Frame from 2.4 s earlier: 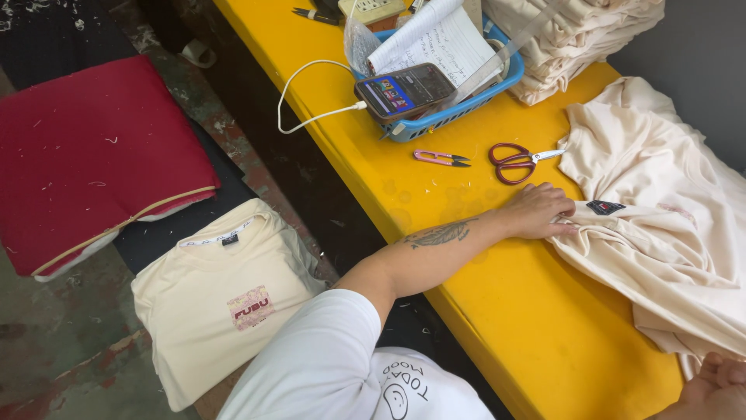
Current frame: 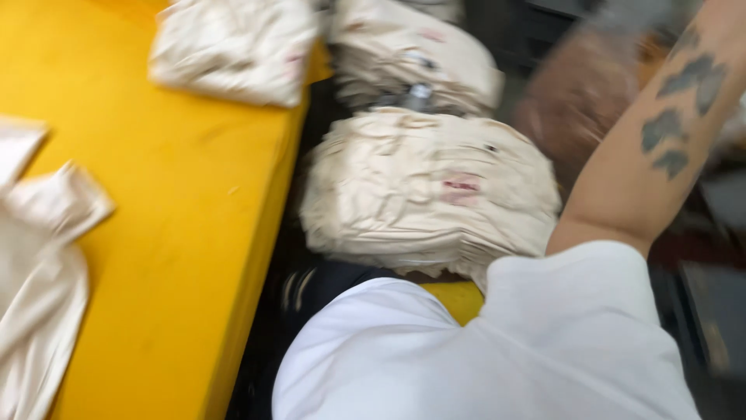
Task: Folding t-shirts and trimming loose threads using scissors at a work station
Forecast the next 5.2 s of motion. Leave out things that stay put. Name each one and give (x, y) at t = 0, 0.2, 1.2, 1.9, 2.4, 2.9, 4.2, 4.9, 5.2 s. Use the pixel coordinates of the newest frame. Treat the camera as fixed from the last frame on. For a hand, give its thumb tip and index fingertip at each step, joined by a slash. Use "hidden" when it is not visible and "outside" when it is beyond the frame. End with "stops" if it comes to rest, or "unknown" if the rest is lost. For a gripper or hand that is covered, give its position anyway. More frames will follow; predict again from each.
cream FUBU t-shirt: hidden outside outside outside outside (11, 366) outside outside outside

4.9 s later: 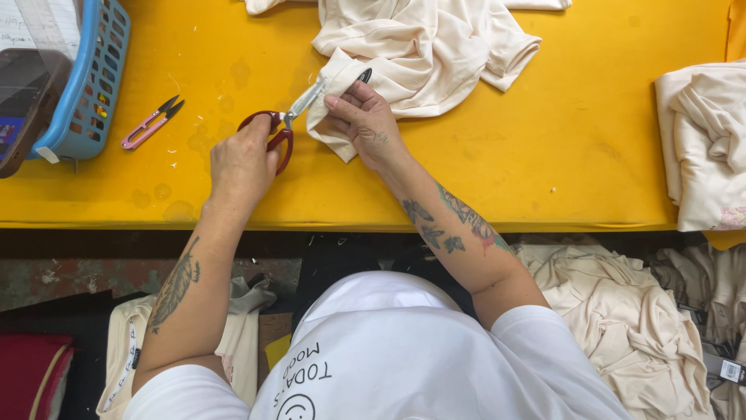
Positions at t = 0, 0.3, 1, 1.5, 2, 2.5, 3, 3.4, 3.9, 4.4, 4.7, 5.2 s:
cream FUBU t-shirt: (414, 52) (408, 54) (484, 91) (482, 74) (482, 74) (477, 69) (486, 71) (501, 79) (501, 81) (498, 78) (492, 78) (489, 79)
red-handled scissors: (282, 124) (217, 103) (200, 110) (200, 110) (200, 110) (200, 110) (200, 110) (200, 110) (200, 110) (200, 110) (200, 110) (205, 97)
left hand: (272, 147)/(269, 130) (219, 126)/(200, 116) (404, 169)/(419, 160) (313, 25)/(310, 20) (317, 18)/(317, 18) (331, 21)/(331, 10) (351, 35)/(357, 33) (356, 51)/(356, 47) (344, 44)/(338, 42) (318, 33)/(310, 16) (339, 40)/(332, 17) (212, 107)/(197, 93)
right hand: (324, 99)/(329, 82) (363, 163)/(355, 153) outside (324, 74)/(331, 24) (362, 34)/(367, 29) (351, 41)/(352, 52) (369, 13)/(375, 49) (425, 1)/(410, 1) (377, 31)/(385, 16) outside (403, 7)/outside (379, 23)/(384, 12)

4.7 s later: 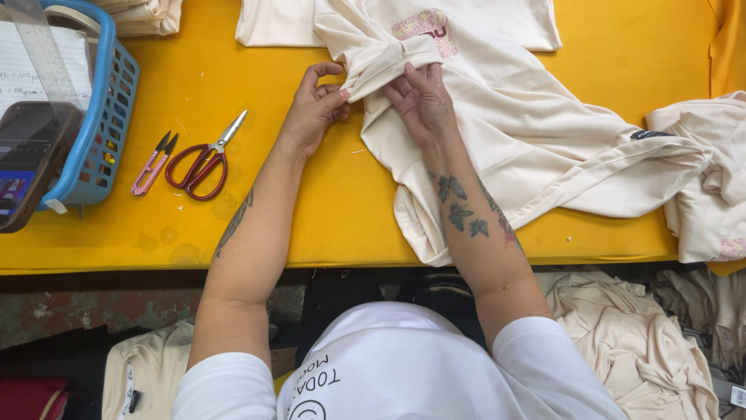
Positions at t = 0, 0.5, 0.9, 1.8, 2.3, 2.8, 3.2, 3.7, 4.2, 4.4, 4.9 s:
red-handled scissors: (209, 157) (213, 149) (209, 169) (346, 97) (357, 79) (355, 81) (353, 83) (352, 83) (349, 84) stops
left hand: (345, 95)/(339, 73) (220, 159)/(205, 147) (219, 176)/(193, 178) (339, 118)/(336, 94) (349, 103)/(347, 68) (348, 100)/(345, 76) (351, 101)/(346, 77) (349, 97)/(346, 80) (346, 99)/(341, 81) (347, 98)/(341, 80) (338, 102)/(337, 87)
right hand: (407, 64)/(417, 53) (384, 78)/(387, 66) (411, 63)/(412, 49) (414, 59)/(412, 54) (406, 59)/(405, 53) (392, 70)/(393, 57) (388, 72)/(392, 57) (388, 72)/(389, 56) (386, 73)/(390, 55) stops

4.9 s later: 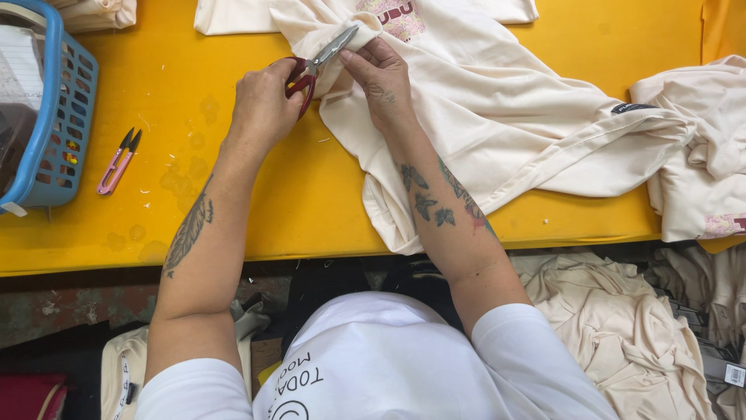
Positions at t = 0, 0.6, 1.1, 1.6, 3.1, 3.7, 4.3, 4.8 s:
red-handled scissors: (311, 70) (294, 77) (310, 70) (310, 67) (306, 79) (308, 71) stops
left hand: (300, 87)/(299, 71) (290, 98)/(286, 70) (301, 95)/(296, 64) (300, 90)/(298, 67) (300, 103)/(293, 72) (302, 96)/(296, 68) (298, 96)/(297, 71) (300, 89)/(295, 63)
right hand: (341, 55)/(344, 36) (370, 35)/(370, 29) (370, 34)/(370, 28) (362, 39)/(359, 30) (365, 37)/(359, 38) (360, 41)/(356, 39) (359, 41)/(356, 39) (390, 30)/(382, 30)

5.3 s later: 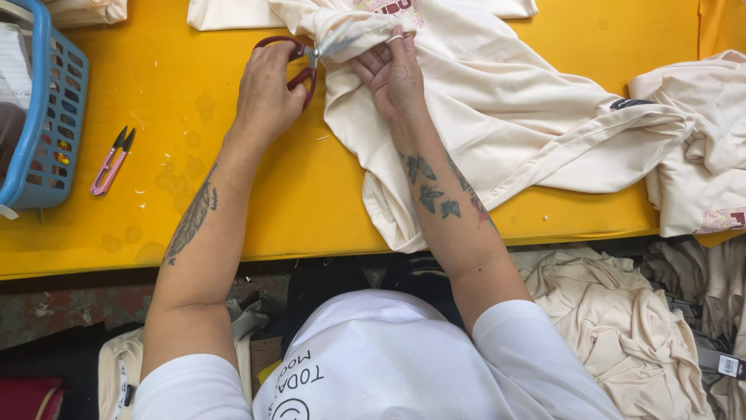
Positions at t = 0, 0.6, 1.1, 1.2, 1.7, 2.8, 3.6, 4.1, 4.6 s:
red-handled scissors: (310, 56) (299, 33) (294, 39) (321, 33) (260, 43) (308, 64) (308, 61) stops
left hand: (301, 79)/(296, 50) (316, 45)/(305, 31) (321, 49)/(295, 42) (331, 48)/(308, 36) (280, 55)/(260, 45) (294, 90)/(293, 55) (288, 87)/(293, 64) (288, 87)/(292, 64) (287, 86)/(292, 57)
right hand: (394, 25)/(387, 22) (409, 22)/(398, 19) (407, 28)/(407, 24) (411, 19)/(405, 17) (359, 31)/(358, 20) (349, 41)/(347, 27) (347, 45)/(343, 32) (350, 42)/(347, 27) (352, 41)/(351, 24)

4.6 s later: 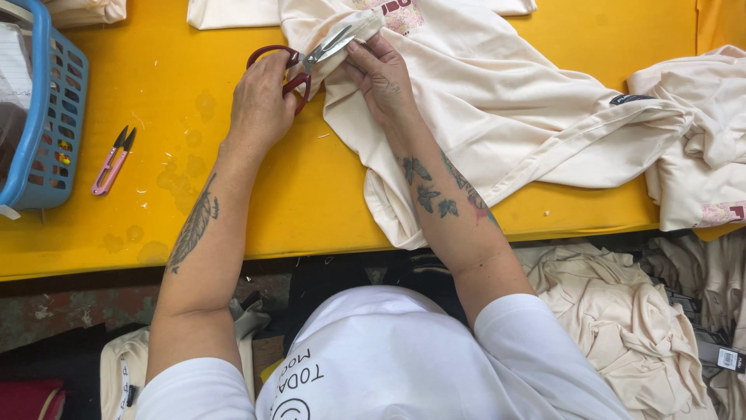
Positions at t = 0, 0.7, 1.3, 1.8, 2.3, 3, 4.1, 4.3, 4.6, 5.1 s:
cream FUBU t-shirt: (473, 103) (474, 103) (467, 102) (470, 106) (471, 109) (431, 106) (351, 136) (364, 129) (356, 125) (322, 134)
red-handled scissors: (303, 63) (294, 57) (258, 45) (227, 33) (288, 55) (122, 73) (83, 130) (125, 129) (50, 137) (50, 137)
left hand: (283, 92)/(288, 63) (284, 88)/(285, 56) (279, 54)/(261, 51) (276, 40)/(256, 21) (317, 70)/(297, 52) (165, 84)/(144, 70) (258, 94)/(231, 72) (268, 101)/(244, 83) (260, 85)/(255, 75) (273, 86)/(288, 91)
right hand: (347, 47)/(347, 29) (347, 45)/(346, 28) (305, 134)/(293, 124) (307, 73)/(337, 29) (363, 30)/(334, 34) (445, 17)/(455, 1) (313, 110)/(319, 96) (322, 86)/(345, 56) (336, 82)/(347, 64) (275, 116)/(287, 108)

